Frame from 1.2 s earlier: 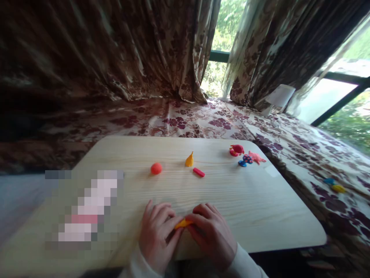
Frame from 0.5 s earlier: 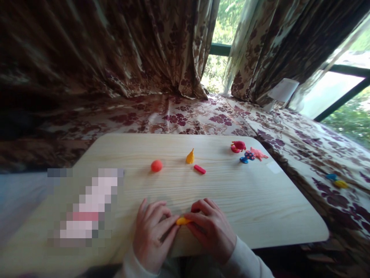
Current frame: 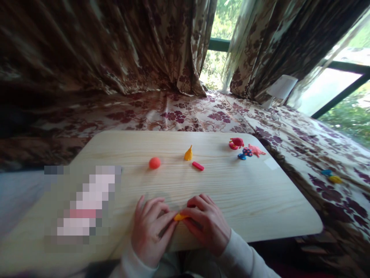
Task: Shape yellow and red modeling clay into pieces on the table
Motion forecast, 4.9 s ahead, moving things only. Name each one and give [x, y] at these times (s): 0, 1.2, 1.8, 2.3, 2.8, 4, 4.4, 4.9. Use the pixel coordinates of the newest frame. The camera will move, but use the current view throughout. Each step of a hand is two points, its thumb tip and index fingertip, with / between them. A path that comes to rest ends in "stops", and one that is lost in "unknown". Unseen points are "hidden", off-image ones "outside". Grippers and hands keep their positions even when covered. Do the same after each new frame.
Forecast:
left hand: [172, 217]/[179, 213] [173, 216]/[176, 210] [171, 222]/[180, 224] [170, 220]/[178, 219] [187, 228]/[180, 220] [174, 219]/[182, 218] [174, 219]/[182, 218] [178, 221]/[183, 216]
right hand: [184, 218]/[177, 214] [199, 214]/[194, 216] [182, 232]/[183, 204] [182, 231]/[183, 205] [201, 216]/[189, 203] [195, 223]/[189, 220] [194, 223]/[188, 221] [196, 225]/[188, 217]

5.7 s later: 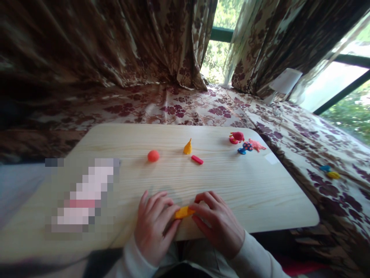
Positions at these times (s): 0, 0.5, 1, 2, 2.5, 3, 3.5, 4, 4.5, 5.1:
yellow clay bar: [184, 212] [182, 212] [183, 210] [181, 208] [183, 208] [183, 209] [179, 209] [176, 207] stops
left hand: [176, 215]/[181, 211] [175, 211]/[180, 210] [176, 210]/[181, 209] [175, 209]/[180, 205] [176, 208]/[181, 207] [177, 207]/[181, 208] [172, 208]/[177, 208] [167, 213]/[172, 214] [168, 209]/[173, 208] [172, 206]/[178, 210]
right hand: [196, 216]/[187, 211] [188, 215]/[185, 214] [188, 213]/[186, 214] [188, 212]/[183, 210] [186, 212]/[182, 208] [185, 211]/[182, 210] [180, 210]/[178, 212] [190, 205]/[182, 199] [174, 223]/[175, 199] [173, 217]/[174, 200]

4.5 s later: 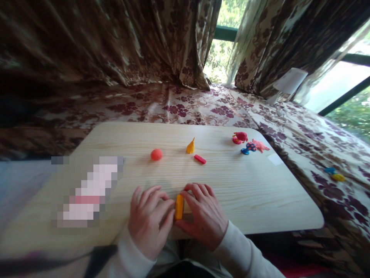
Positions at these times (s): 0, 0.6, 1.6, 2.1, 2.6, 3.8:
yellow clay bar: [180, 206] [180, 205] [183, 202] [181, 199] [184, 193] [184, 193]
left hand: [171, 207]/[176, 207] [175, 205]/[181, 209] [178, 210]/[181, 200] unknown
right hand: [177, 222]/[178, 197] [176, 215]/[177, 198] [193, 204]/[181, 195] [190, 205]/[182, 195] [192, 197]/[186, 194] [192, 197]/[188, 197]

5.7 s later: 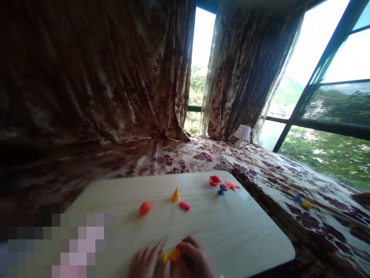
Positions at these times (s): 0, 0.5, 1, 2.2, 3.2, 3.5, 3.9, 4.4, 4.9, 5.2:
right hand: [180, 257]/[174, 250] [181, 253]/[176, 247] [181, 253]/[176, 242] [178, 256]/[171, 253] [177, 260]/[172, 258] [177, 253]/[174, 254] [183, 256]/[175, 248] [178, 258]/[170, 251] [178, 257]/[170, 253] [181, 260]/[168, 255]

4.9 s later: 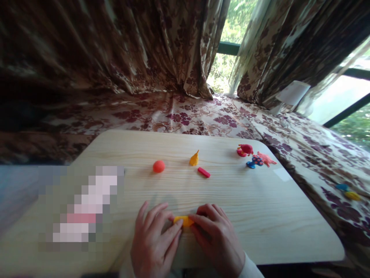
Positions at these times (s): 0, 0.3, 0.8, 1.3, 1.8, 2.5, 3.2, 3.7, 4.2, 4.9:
yellow clay bar: [183, 221] [183, 222] [185, 222] [183, 221] [193, 197] [190, 200] [184, 231] stops
left hand: [174, 226]/[185, 222] [175, 227]/[186, 221] [172, 225]/[181, 221] [172, 222]/[178, 220] [171, 215]/[171, 198] [170, 221]/[173, 205] [175, 235]/[181, 227] stops
right hand: [193, 224]/[185, 219] [196, 229]/[182, 221] [199, 226]/[185, 218] [190, 225]/[185, 219] [198, 202]/[195, 197] [198, 204]/[195, 205] [193, 251]/[183, 231] [192, 254]/[182, 233] [198, 255]/[185, 231] [188, 254]/[179, 234]

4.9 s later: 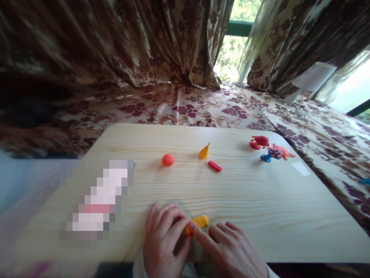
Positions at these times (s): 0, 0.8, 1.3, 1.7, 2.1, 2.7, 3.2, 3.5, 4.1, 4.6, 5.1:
yellow clay bar: [197, 224] [197, 225] [199, 229] [199, 229] [201, 230] [198, 234] [199, 234] [200, 234] [203, 233] [197, 236] [199, 236]
left hand: [186, 229]/[192, 223] [192, 237]/[190, 228] [187, 238]/[196, 232] [184, 232]/[198, 227] [193, 228]/[205, 221] [186, 235]/[193, 228] [195, 234]/[200, 229] [199, 233]/[202, 227] [201, 232]/[204, 231] [184, 236]/[190, 230] [186, 239]/[190, 228]
right hand: [202, 247]/[192, 227] [212, 233]/[202, 211] [197, 255]/[196, 214] [200, 245]/[197, 219] [207, 258]/[210, 235] [206, 244]/[202, 235] [203, 238]/[204, 239] [207, 240]/[205, 237] [206, 238]/[208, 241] [201, 242]/[197, 237] [207, 240]/[201, 233]

